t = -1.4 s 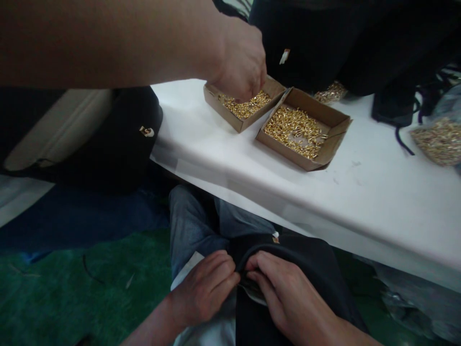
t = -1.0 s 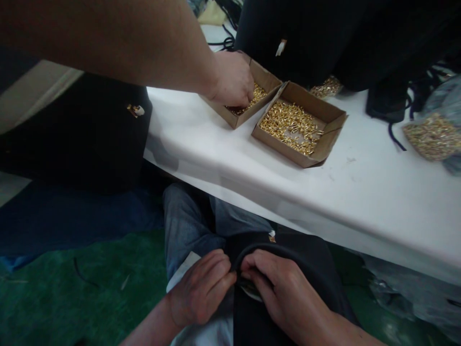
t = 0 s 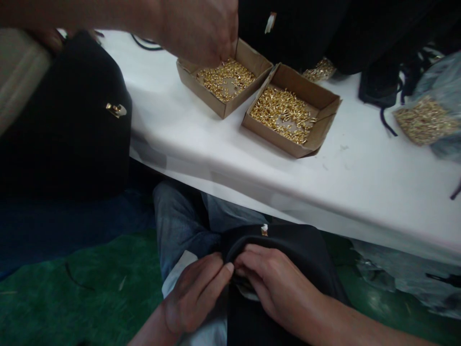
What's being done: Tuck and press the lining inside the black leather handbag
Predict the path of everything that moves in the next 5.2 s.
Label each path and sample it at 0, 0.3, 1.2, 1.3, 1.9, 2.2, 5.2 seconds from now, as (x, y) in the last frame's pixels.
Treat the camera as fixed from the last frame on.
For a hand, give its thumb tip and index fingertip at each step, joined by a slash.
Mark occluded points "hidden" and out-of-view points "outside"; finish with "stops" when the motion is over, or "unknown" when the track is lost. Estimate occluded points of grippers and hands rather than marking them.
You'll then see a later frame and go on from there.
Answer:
black leather handbag with gold clasp: (277, 282) (279, 284) (281, 279) (280, 279) (279, 282) (278, 281) (300, 291)
left hand: (218, 280)/(233, 271) (224, 288)/(236, 280) (228, 286)/(240, 281) (227, 285)/(240, 280) (226, 284)/(238, 280) (227, 288)/(240, 276) (232, 295)/(243, 286)

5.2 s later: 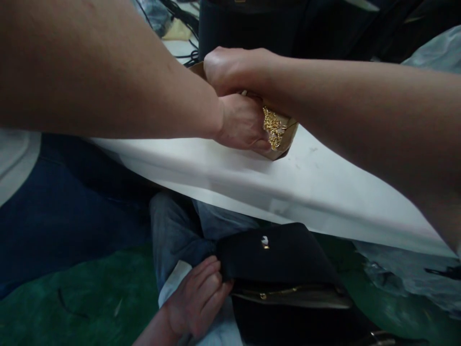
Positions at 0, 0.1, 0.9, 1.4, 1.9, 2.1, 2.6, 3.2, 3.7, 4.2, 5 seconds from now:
black leather handbag with gold clasp: (282, 284) (283, 284) (282, 286) (277, 297) (274, 295) (272, 295) (273, 290) (275, 289) stops
left hand: (219, 292)/(231, 284) (219, 292)/(230, 285) (222, 296)/(233, 289) (228, 290)/(237, 288) (225, 285)/(236, 286) (224, 283)/(236, 284) (226, 288)/(239, 285) (226, 281)/(240, 282) (228, 282)/(241, 282) stops

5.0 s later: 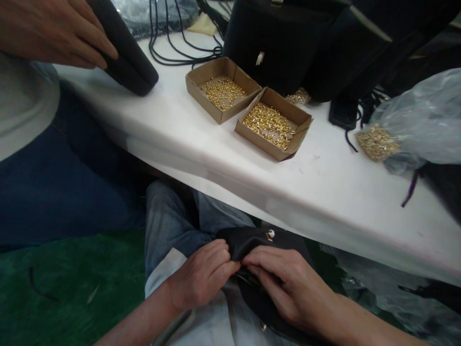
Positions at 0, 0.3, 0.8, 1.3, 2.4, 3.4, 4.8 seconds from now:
black leather handbag with gold clasp: (272, 279) (272, 279) (273, 280) (273, 283) (278, 289) (264, 292) (263, 278)
left hand: (227, 269)/(239, 271) (227, 266)/(237, 271) (226, 271)/(236, 276) (221, 277)/(236, 271) (253, 279)/(246, 254) (226, 238)/(218, 255) (210, 241)/(213, 253)
right hand: (253, 268)/(243, 277) (252, 273)/(247, 286) (253, 279)/(252, 298) (246, 291)/(246, 290) (264, 307)/(252, 318) (242, 287)/(228, 285) (289, 268)/(271, 267)

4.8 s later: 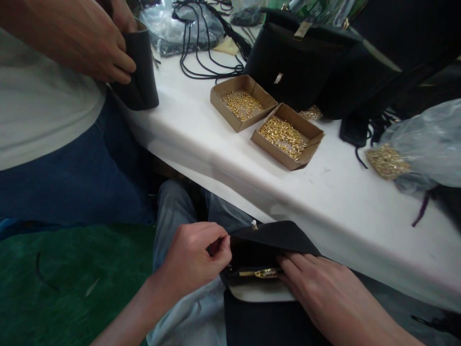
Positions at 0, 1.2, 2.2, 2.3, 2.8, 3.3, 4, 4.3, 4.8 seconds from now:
black leather handbag with gold clasp: (272, 279) (255, 280) (289, 297) (288, 295) (277, 282) (276, 275) (262, 265) (254, 263) (252, 265)
left hand: (223, 238)/(225, 249) (224, 231)/(227, 238) (272, 268)/(279, 258) (262, 246)/(267, 247) (250, 230)/(261, 227) (275, 229)/(276, 227) (263, 233)/(264, 234) (263, 240)/(262, 239) (261, 239)/(268, 244)
right hand: (297, 274)/(279, 271) (262, 295)/(240, 276) (295, 259)/(290, 263) (298, 255)/(290, 260) (321, 250)/(293, 226) (319, 239)/(304, 232) (303, 238)/(291, 233) (301, 241)/(290, 235) (289, 245)/(284, 243)

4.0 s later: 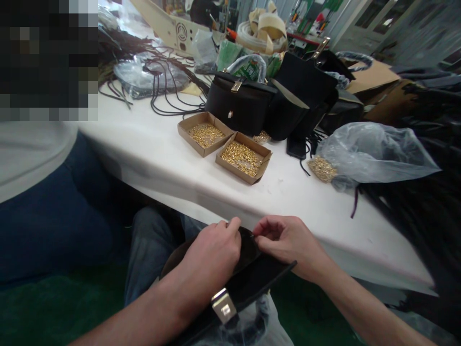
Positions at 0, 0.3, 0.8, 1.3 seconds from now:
black leather handbag with gold clasp: (230, 277) (223, 276) (221, 279) (218, 285)
left hand: (231, 245)/(234, 247) (233, 252)/(233, 251) (229, 251)/(237, 255) (224, 254)/(236, 249)
right hand: (260, 243)/(253, 240) (257, 245)/(251, 241) (250, 252)/(248, 251) (250, 252)/(246, 251)

